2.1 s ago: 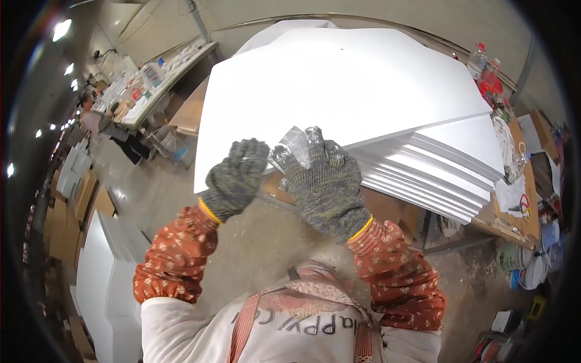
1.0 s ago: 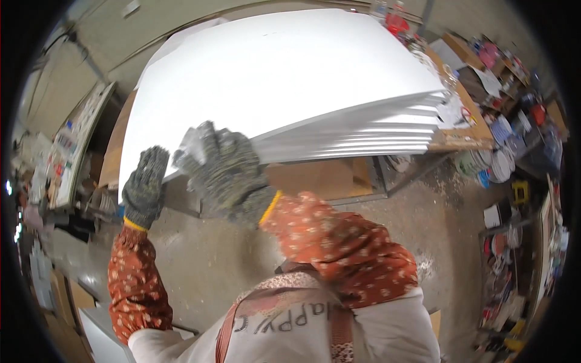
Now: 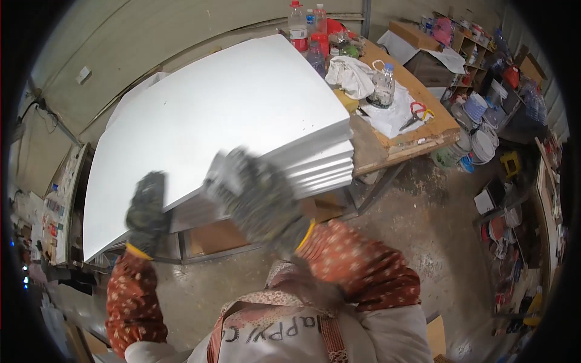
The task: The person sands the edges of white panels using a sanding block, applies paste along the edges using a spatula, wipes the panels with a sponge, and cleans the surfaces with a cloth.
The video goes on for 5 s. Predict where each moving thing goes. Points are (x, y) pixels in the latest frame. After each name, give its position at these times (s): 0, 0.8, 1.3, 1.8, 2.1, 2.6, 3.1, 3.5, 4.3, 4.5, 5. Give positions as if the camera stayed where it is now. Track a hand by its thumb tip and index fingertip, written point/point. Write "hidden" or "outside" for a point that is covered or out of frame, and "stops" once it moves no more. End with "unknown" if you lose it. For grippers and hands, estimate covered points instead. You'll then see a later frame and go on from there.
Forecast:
large white panel: (209, 123) (196, 113) (193, 134) (208, 119) (215, 122) (207, 147) (200, 164) (202, 163) (174, 203) (175, 193) (165, 187)
grey sanding block: (221, 174) (343, 113) (280, 158) (250, 106) (262, 54) (264, 92) (292, 107) (233, 187) (243, 186) (177, 317) (275, 188)
left hand: (158, 209)/(154, 180) (194, 196)/(196, 157) (157, 213)/(162, 189) (222, 210)/(221, 189) (176, 267)/(170, 248) (143, 276)/(131, 258) (130, 295)/(118, 282) (129, 298)/(119, 285) (177, 297)/(152, 282) (176, 304)/(150, 283) (163, 295)/(154, 282)
right hand: (239, 191)/(223, 166) (350, 143)/(357, 118) (293, 183)/(272, 156) (272, 114)/(252, 107) (269, 60)/(258, 51) (273, 103)/(254, 90) (287, 139)/(272, 117) (247, 195)/(224, 185) (263, 207)/(235, 196) (202, 312)/(177, 319) (283, 80)/(280, 74)

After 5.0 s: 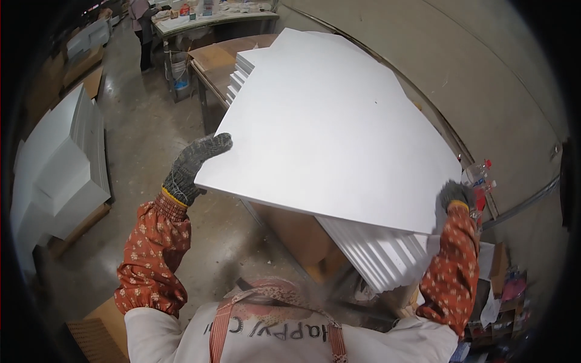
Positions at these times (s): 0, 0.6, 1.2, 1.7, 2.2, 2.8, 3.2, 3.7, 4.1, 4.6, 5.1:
large white panel: (331, 136) (355, 152) (426, 168) (386, 152) (383, 163) (373, 158) stops
grey sanding block: (374, 239) (449, 251) (429, 271) (444, 256) (418, 269) (419, 272) (419, 272) (419, 272) hidden hidden hidden
white cloth: (448, 238) (448, 238) (448, 238) (448, 238) (448, 238) (448, 238) (445, 233) (479, 223) (466, 246) stops
clear plastic paste cup: hidden hidden hidden hidden hidden hidden hidden (448, 234) (448, 234) (453, 243) (458, 252)
left hand: (209, 163)/(217, 148) (237, 149)/(241, 128) (427, 226)/(430, 207) (418, 235)/(423, 224) (398, 169)/(396, 151) (423, 292)/(437, 275) (427, 303)/(439, 296) (428, 292)/(438, 286) (436, 262)/(435, 253) (443, 222)/(439, 211) (452, 263)/(451, 246)
right hand: (430, 189)/(432, 184) (446, 259)/(450, 247) (423, 277)/(431, 274) (441, 270)/(449, 261) (410, 276)/(423, 266) (424, 256)/(426, 252) (449, 239)/(454, 237) (504, 227)/(506, 223) (479, 249)/(482, 245) (476, 253)/(476, 246) (477, 259)/(487, 242)

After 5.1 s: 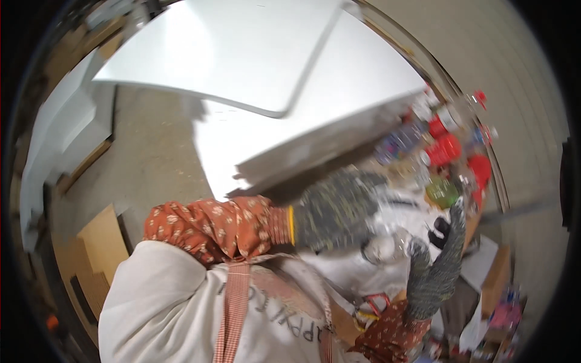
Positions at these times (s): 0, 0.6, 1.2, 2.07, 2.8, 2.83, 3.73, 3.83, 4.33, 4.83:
white cloth: (429, 211) (412, 198) stops
clear plastic paste cup: (392, 213) (256, 223) (173, 182) (202, 138) (193, 151) (194, 153) (185, 148) stops
small metal spatula: (404, 203) (260, 210) (250, 175) (240, 130) (243, 132) (241, 132) (254, 133) (253, 136) (240, 125) (305, 147)
left hand: (364, 227)/(376, 196) (259, 233)/(275, 193) (169, 180)/(177, 150) (196, 154)/(206, 117) (190, 166)/(195, 131) (191, 167)/(196, 133) (186, 160)/(190, 120) stops
right hand: (418, 238)/(454, 209) (277, 235)/(267, 211) (169, 200)/(172, 193) (228, 169)/(241, 149) (231, 160)/(242, 150) (230, 161)/(240, 151) (243, 164)/(251, 154) (241, 167)/(249, 158) (232, 164)/(238, 149) (294, 175)/(303, 159)

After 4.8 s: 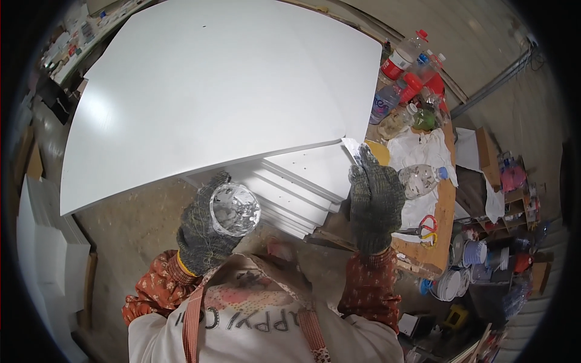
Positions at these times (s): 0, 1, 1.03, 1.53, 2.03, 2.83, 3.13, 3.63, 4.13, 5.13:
clear plastic paste cup: (234, 209) (231, 205) (231, 205) (232, 203) (230, 200) (210, 197) (187, 187) (202, 190) (257, 225) (332, 290)
small metal spatula: (353, 151) (336, 144) (339, 144) (343, 130) (331, 130) (221, 183) (214, 138) (247, 180) (267, 231) (346, 274)
left hand: (247, 218)/(225, 178) (242, 213)/(216, 174) (242, 213)/(216, 174) (245, 212)/(215, 174) (246, 208)/(215, 169) (222, 201)/(198, 172) (203, 195)/(169, 168) (216, 197)/(187, 164) (261, 230)/(256, 191) (304, 306)/(323, 282)
right hand: (356, 176)/(359, 161) (349, 168)/(346, 156) (351, 166)/(348, 154) (353, 148)/(350, 138) (348, 148)/(344, 132) (246, 192)/(227, 180) (235, 148)/(219, 126) (276, 194)/(261, 171) (294, 250)/(278, 233) (331, 305)/(353, 288)

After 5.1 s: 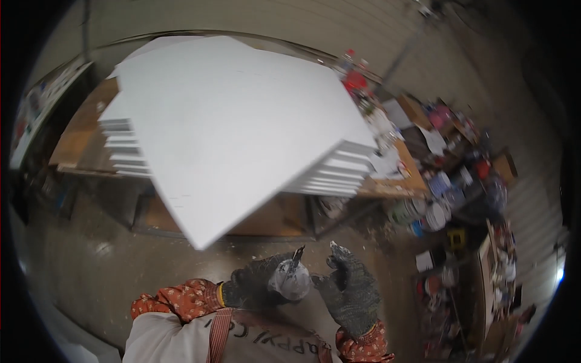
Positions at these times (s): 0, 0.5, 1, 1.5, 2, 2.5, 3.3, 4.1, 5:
large white panel: (227, 127) (227, 127) (227, 127) (227, 127) (227, 127) (227, 127) (227, 127) (227, 127) (233, 65)
clear plastic paste cup: (290, 280) (295, 307) (367, 130) (335, 117) (344, 108) (344, 108) hidden hidden hidden
small metal spatula: (298, 257) (321, 289) (375, 111) (360, 105) (349, 100) (349, 100) hidden hidden hidden
yellow sponge: (324, 122) (324, 122) (324, 122) (324, 122) (325, 107) (361, 128) (249, 133) (289, 108) (278, 97)
left hand: (268, 309)/(276, 273) (306, 337)/(316, 284) (258, 277)/(258, 247) (207, 283)/(186, 263) (246, 262)/(223, 239) (263, 113)/(261, 116) (290, 144)/(234, 132) (149, 180)/(152, 174) (187, 107)/(182, 73)
right hand: (288, 291)/(307, 264) (327, 309)/(330, 286) (380, 128)/(384, 114) (332, 118)/(341, 109) (336, 121)/(331, 108) (363, 135)/(357, 103) (270, 198)/(247, 144) (291, 142)/(287, 104) (272, 116)/(257, 107)

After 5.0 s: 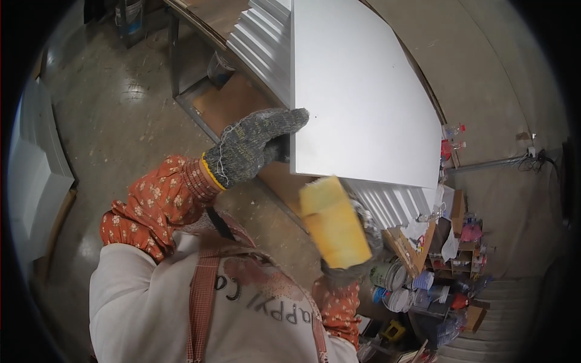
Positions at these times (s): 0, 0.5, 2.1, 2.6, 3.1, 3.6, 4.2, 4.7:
large white panel: (363, 100) (373, 137) (353, 107) (396, 143) (341, 120) (339, 97) (347, 83) (312, 60)
yellow sponge: (334, 222) (339, 248) (363, 209) (409, 236) (387, 249) (337, 241) (419, 205) (398, 175)
left hand: (285, 145)/(302, 117) (283, 163)/(295, 139) (237, 129)/(244, 129) (324, 181)/(344, 167) (247, 130)/(254, 106) (235, 119)/(234, 93) (198, 121)/(204, 109) (194, 14)/(201, 13)
right hand: (324, 218)/(327, 194) (322, 244)/(335, 217) (361, 219)/(381, 206) (389, 241)/(407, 241) (369, 256)/(385, 249) (345, 252)/(360, 218) (404, 218)/(414, 208) (379, 188)/(393, 182)

